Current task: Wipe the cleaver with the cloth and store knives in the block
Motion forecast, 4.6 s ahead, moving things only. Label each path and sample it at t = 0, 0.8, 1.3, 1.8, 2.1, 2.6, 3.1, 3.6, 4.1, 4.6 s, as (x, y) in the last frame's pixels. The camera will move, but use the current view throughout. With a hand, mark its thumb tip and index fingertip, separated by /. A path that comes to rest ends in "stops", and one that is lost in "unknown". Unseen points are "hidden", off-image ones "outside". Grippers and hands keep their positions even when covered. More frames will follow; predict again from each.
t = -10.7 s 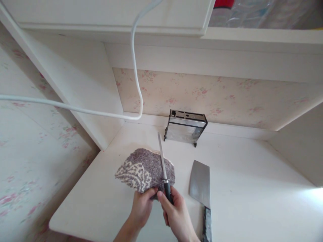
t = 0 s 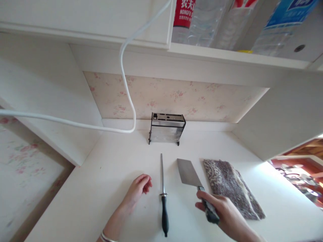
black-handled honing steel: (164, 194) (164, 194) (164, 194) (164, 194) (164, 194) (164, 194) (164, 194) (164, 194) (167, 192) (170, 125)
steel cleaver: (195, 183) (206, 105) (186, 103) (183, 104) (182, 103) (180, 111) (182, 115) stops
left hand: (150, 177)/(152, 182) (150, 178)/(151, 185) (149, 177)/(150, 183) (148, 178)/(150, 182) (149, 177)/(151, 182) (148, 177)/(150, 181) (147, 175)/(149, 180) (157, 191)/(163, 191) (170, 204)/(167, 212) (172, 122)/(164, 121)
right hand: (200, 205)/(197, 201) (211, 98)/(213, 99) (190, 90)/(197, 94) (186, 93)/(188, 93) (184, 89)/(187, 92) (180, 103)/(182, 106) (178, 117)/(180, 119) (184, 114)/(185, 118) (196, 160)/(193, 163) (197, 163)/(194, 164)

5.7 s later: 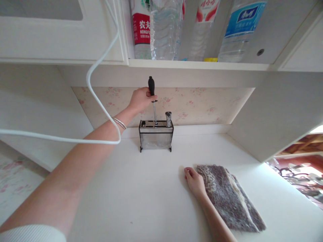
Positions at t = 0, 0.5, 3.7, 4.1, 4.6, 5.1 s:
black-handled honing steel: (154, 101) (156, 116) (208, 116) stops
steel cleaver: (169, 120) (169, 120) (221, 118) (218, 118) stops
black and steel knife block: (156, 136) (156, 136) (202, 132) (199, 134) stops
left hand: (157, 98)/(154, 96) (159, 119)/(156, 120) (185, 147)/(187, 139) (159, 176)/(161, 179) (146, 178)/(145, 186) (146, 180)/(144, 186)
right hand: (186, 170)/(184, 171) (186, 169)/(184, 171) (218, 134)/(222, 129) (167, 174)/(166, 175) (142, 186)/(141, 193) (141, 189)/(139, 193)

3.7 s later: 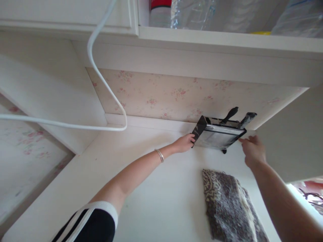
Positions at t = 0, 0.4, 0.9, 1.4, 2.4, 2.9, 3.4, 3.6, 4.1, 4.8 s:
left hand: (193, 147)/(197, 139) (159, 172)/(161, 174) (146, 170)/(144, 177) stops
right hand: (237, 139)/(244, 134) (168, 171)/(167, 172) (141, 177)/(139, 183) stops

